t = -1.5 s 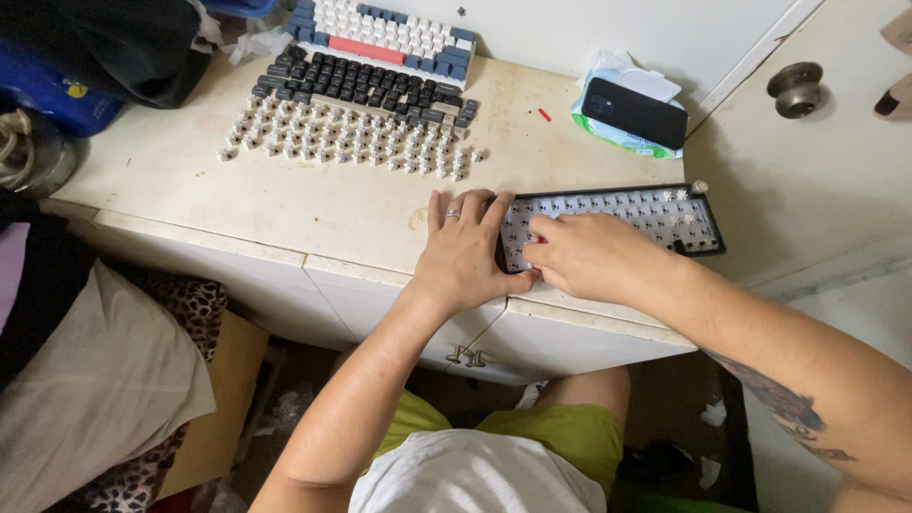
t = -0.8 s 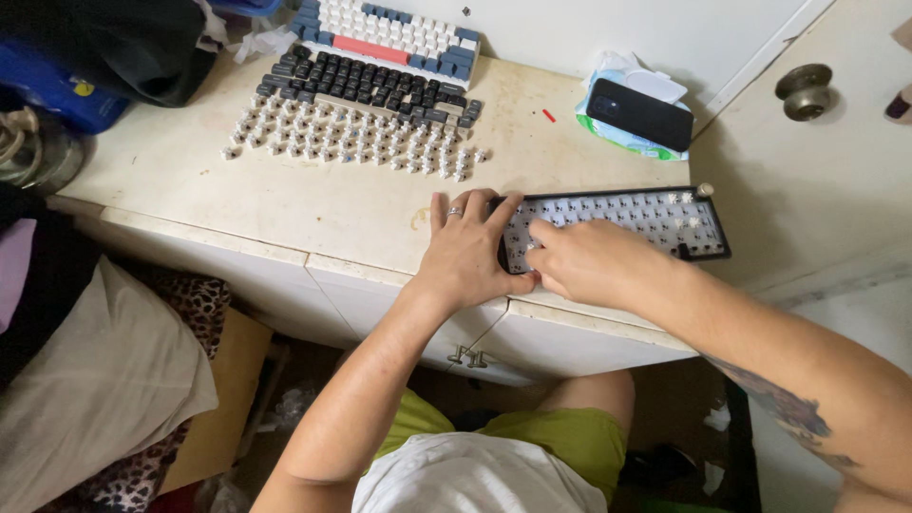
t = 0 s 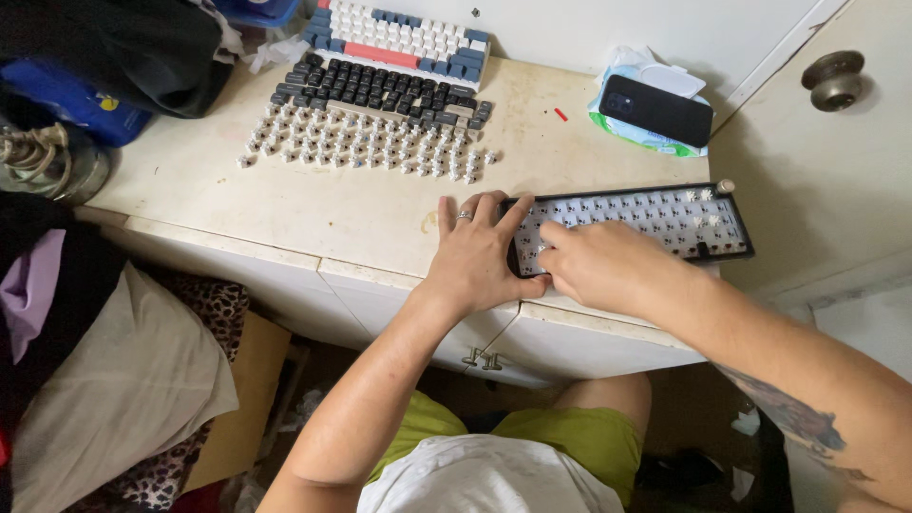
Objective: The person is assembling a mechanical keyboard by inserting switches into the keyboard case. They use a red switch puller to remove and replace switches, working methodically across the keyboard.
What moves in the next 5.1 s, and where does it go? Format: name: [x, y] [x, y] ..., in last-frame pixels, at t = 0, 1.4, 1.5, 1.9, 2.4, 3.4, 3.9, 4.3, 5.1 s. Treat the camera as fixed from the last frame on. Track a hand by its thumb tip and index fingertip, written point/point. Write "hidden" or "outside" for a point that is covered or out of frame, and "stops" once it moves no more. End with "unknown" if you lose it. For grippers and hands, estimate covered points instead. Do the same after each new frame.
red switch puller: hidden hidden hidden hidden [553, 247] [563, 228] [569, 218] [554, 219] [569, 235]
white keyboard switch: hidden hidden hidden [545, 253] [545, 253] [548, 251] [547, 253] [525, 239] [476, 206]
left hand: [544, 291]/[524, 195] [541, 292]/[523, 193] [539, 290]/[523, 193] [544, 293]/[524, 194] [546, 292]/[523, 195] [548, 290]/[524, 194] [549, 279]/[524, 189] [529, 235]/[532, 209] [477, 216]/[470, 203]
right hand: [559, 277]/[566, 271] [562, 277]/[562, 269] [565, 281]/[564, 273] [564, 275]/[570, 270] [568, 277]/[567, 268] [560, 254]/[572, 254] [579, 228]/[578, 221] [565, 228]/[570, 224] [486, 228]/[484, 207]

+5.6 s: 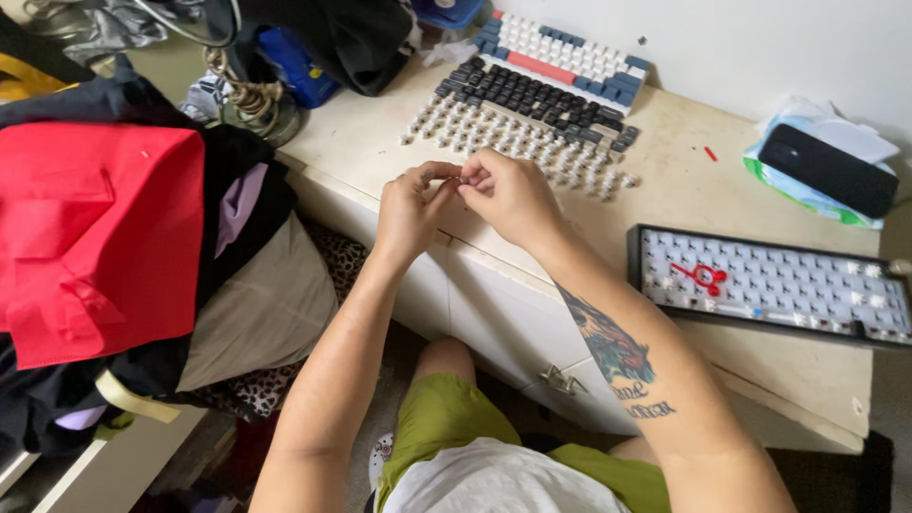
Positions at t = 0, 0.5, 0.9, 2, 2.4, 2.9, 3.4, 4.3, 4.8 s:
white keyboard switch: [459, 178] [395, 133] [397, 130] hidden hidden hidden hidden hidden hidden
left hand: [454, 183]/[455, 173] [388, 146]/[385, 122] [392, 140]/[396, 123] [409, 143]/[412, 127] [429, 153]/[434, 136] [441, 156]/[440, 145] [455, 164]/[446, 134] [652, 275]/[651, 208] [696, 313]/[692, 218]
right hand: [463, 189]/[468, 175] [418, 149]/[418, 139] [418, 142]/[414, 123] [501, 140]/[503, 127] [472, 161]/[470, 145] [462, 154]/[459, 146] [484, 148]/[483, 138] [658, 222]/[658, 208] [699, 275]/[705, 254]

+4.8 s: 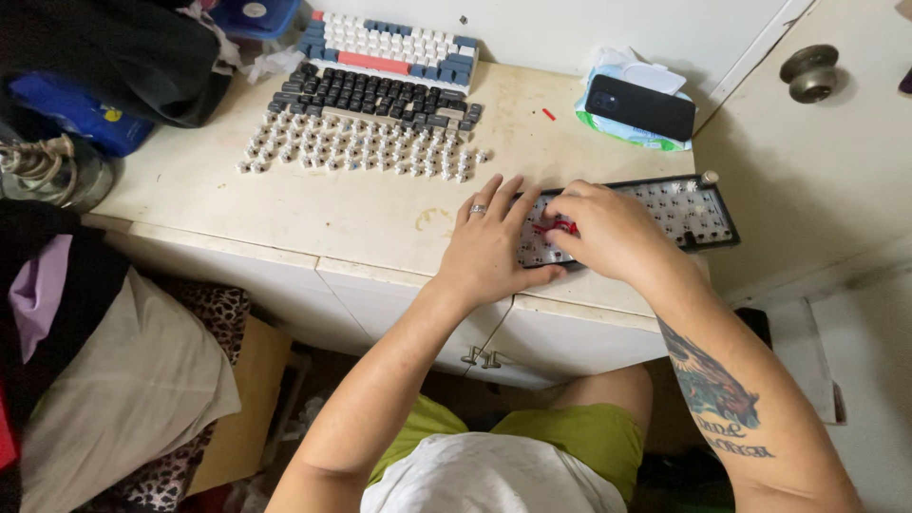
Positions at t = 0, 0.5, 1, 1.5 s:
red switch puller: [559, 227] [570, 233] [590, 226] [610, 220]
right hand: [552, 239]/[554, 217] [560, 247]/[564, 227] [589, 240]/[589, 216] [594, 231]/[592, 218]

